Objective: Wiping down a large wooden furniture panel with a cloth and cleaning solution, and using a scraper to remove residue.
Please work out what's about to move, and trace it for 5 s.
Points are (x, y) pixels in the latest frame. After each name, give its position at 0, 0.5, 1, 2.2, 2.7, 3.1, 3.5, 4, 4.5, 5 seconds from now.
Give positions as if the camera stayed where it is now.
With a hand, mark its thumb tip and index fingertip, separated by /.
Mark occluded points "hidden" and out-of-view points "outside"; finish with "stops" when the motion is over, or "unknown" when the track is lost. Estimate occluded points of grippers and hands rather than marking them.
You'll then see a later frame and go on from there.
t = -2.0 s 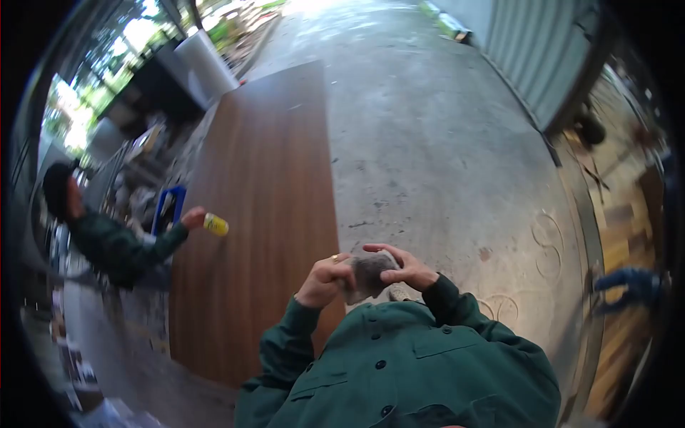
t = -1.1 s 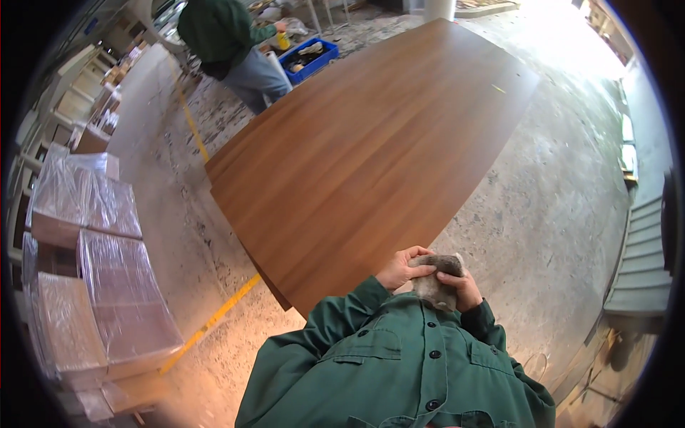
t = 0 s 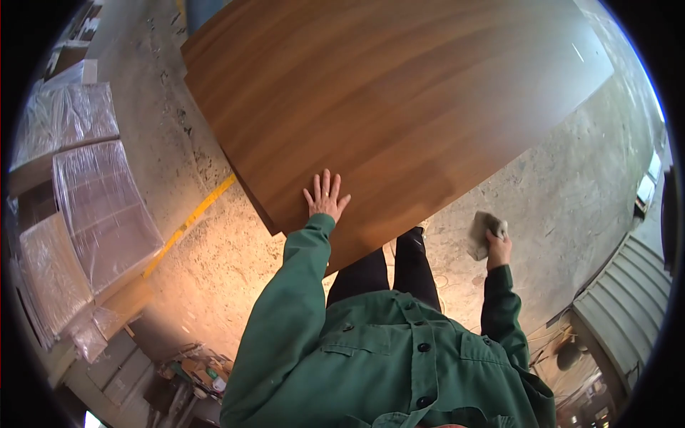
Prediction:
dirty grey cloth: (485, 234) (405, 199) (496, 145) (423, 213) (452, 203) hidden hidden hidden hidden hidden
left hand: (349, 197)/(338, 174) (420, 133)/(416, 111) unknown
right hand: (487, 232)/(491, 220) (395, 220)/(396, 190) (482, 153)/(496, 140) (422, 235)/(425, 213) (463, 185)/(463, 180) (483, 171)/(483, 168) (459, 186)/(461, 184) (472, 176)/(474, 173) (463, 183)/(468, 180) (491, 164)/(497, 161)

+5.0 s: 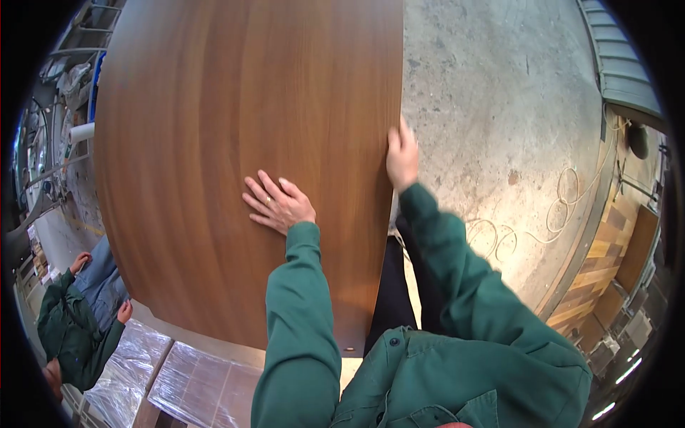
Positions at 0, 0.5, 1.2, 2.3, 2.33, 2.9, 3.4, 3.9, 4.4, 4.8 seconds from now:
dirty grey cloth: hidden hidden hidden (490, 115) (487, 115) (495, 70) (376, 131) (435, 203) (467, 119) (486, 110)
left hand: (283, 181)/(260, 173) (278, 195)/(257, 185) unknown
right hand: (394, 131)/(399, 113) (395, 22)/(394, 19) (399, 3)/(399, 0) (504, 108)/(500, 105) (500, 108)/(496, 106) (510, 61)/(502, 58) (402, 156)/(370, 154) (443, 191)/(432, 195) (468, 96)/(462, 99) (483, 90)/(479, 91)

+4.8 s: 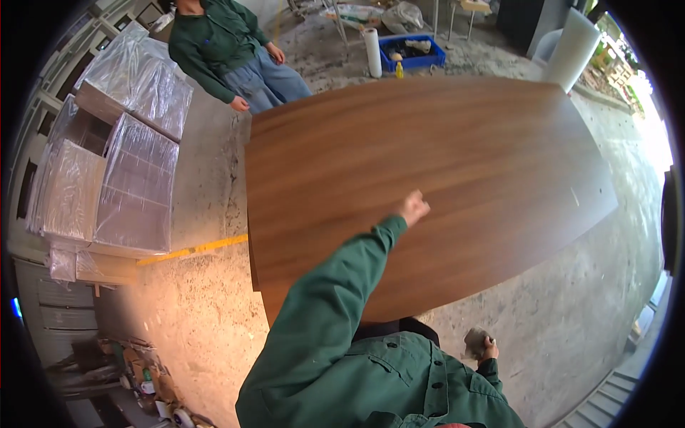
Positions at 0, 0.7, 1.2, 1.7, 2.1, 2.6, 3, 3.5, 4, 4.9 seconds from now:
dirty grey cloth: (476, 342) (474, 340) (491, 318) (500, 303) (507, 295) (476, 304) (484, 315) (492, 328) (487, 327) (437, 344)
yellow plastic bottle: (399, 71) (399, 71) (399, 71) (399, 71) (399, 71) (399, 71) (399, 71) (399, 71) (399, 71) (333, 158)
left hand: (428, 207)/(422, 193) (436, 132)/(436, 123) (382, 185)/(386, 174) (407, 193)/(408, 185) (443, 277)/(443, 265) (431, 285)/(427, 277) (413, 319)/(406, 318) (415, 337)/(411, 338) (417, 344)/(415, 347) (358, 156)/(339, 144)
right hand: (486, 335)/(484, 334) (485, 337)/(485, 337) (497, 317)/(499, 317) (507, 303)/(514, 303) (513, 296)/(517, 290) (478, 297)/(480, 299) (478, 321)/(479, 316) (487, 329)/(490, 328) (487, 325)/(492, 321) (448, 340)/(446, 338)

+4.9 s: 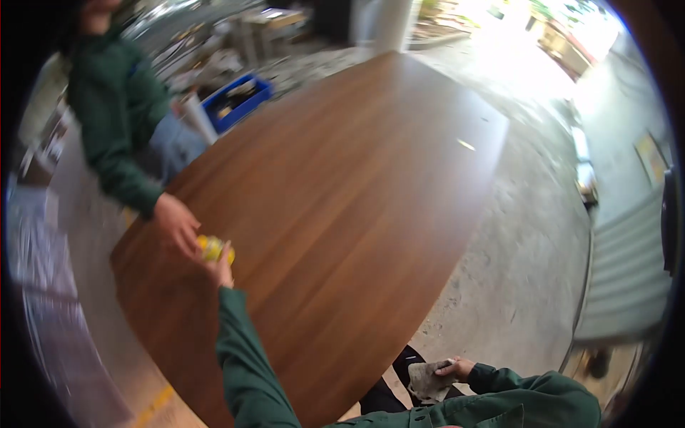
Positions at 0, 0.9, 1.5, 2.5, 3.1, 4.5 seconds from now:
dirty grey cloth: (428, 381) (475, 312) (464, 316) (428, 304) (462, 234) (509, 182)
yellow plastic bottle: (214, 249) (445, 306) (442, 304) (386, 215) (392, 222) (392, 222)
left hand: (226, 244)/(202, 241) (446, 322)/(460, 290) (434, 315)/(452, 288) (400, 222)/(379, 205) (383, 273)/(379, 258) (381, 280)/(374, 267)
right hand: (437, 372)/(433, 369) (491, 308)/(481, 302) (481, 313)/(470, 307) (424, 327)/(426, 307) (448, 258)/(449, 238) (505, 184)/(504, 179)

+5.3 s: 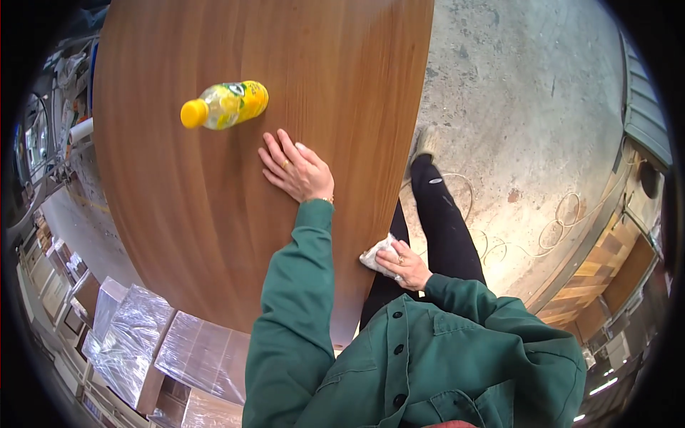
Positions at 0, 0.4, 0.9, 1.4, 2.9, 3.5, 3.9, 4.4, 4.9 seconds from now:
dirty grey cloth: (380, 256) (418, 63) (377, 268) (266, 168) (273, 173) (279, 173) (276, 179) (274, 181) (279, 177)
left hand: (299, 147)/(280, 132) (303, 139)/(279, 129) (379, 272)/(375, 251) (300, 165)/(293, 165) (301, 162)/(293, 164) (304, 169)/(296, 172) (299, 173)/(292, 177) stops
right hand: (399, 266)/(379, 253) (418, 97)/(414, 75) (390, 268)/(379, 262) (389, 193)/(393, 176) (424, 88)/(418, 89) (437, 9)/(432, 10) (427, 27)/(427, 25) outside outside

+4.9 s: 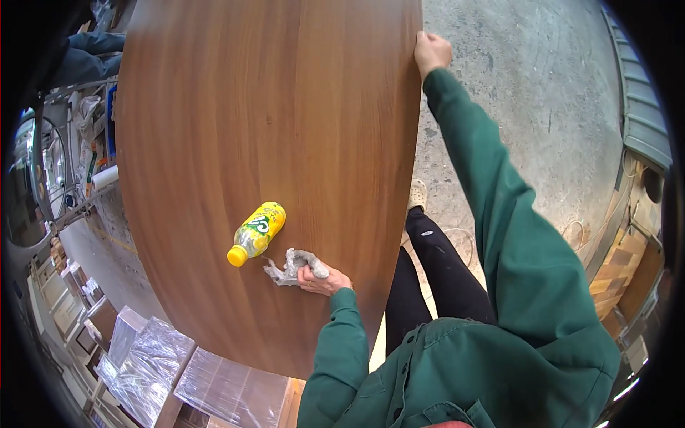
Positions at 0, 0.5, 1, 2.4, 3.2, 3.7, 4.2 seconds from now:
dirty grey cloth: (294, 266) (293, 268) (289, 272) (287, 275) (290, 270) (348, 289) (340, 287)
left hand: (314, 260)/(309, 267) (312, 262)/(307, 267) (310, 265)/(305, 270) (310, 265)/(304, 272) (308, 264)/(302, 269) (366, 306)/(354, 301) (341, 336)/(326, 329)
right hand: (420, 38)/(418, 47) (415, 39)/(414, 41) (409, 55)/(410, 52) (410, 27)/(407, 27) (410, 45)/(407, 47) (396, 291)/(386, 260) (367, 287)/(354, 288)

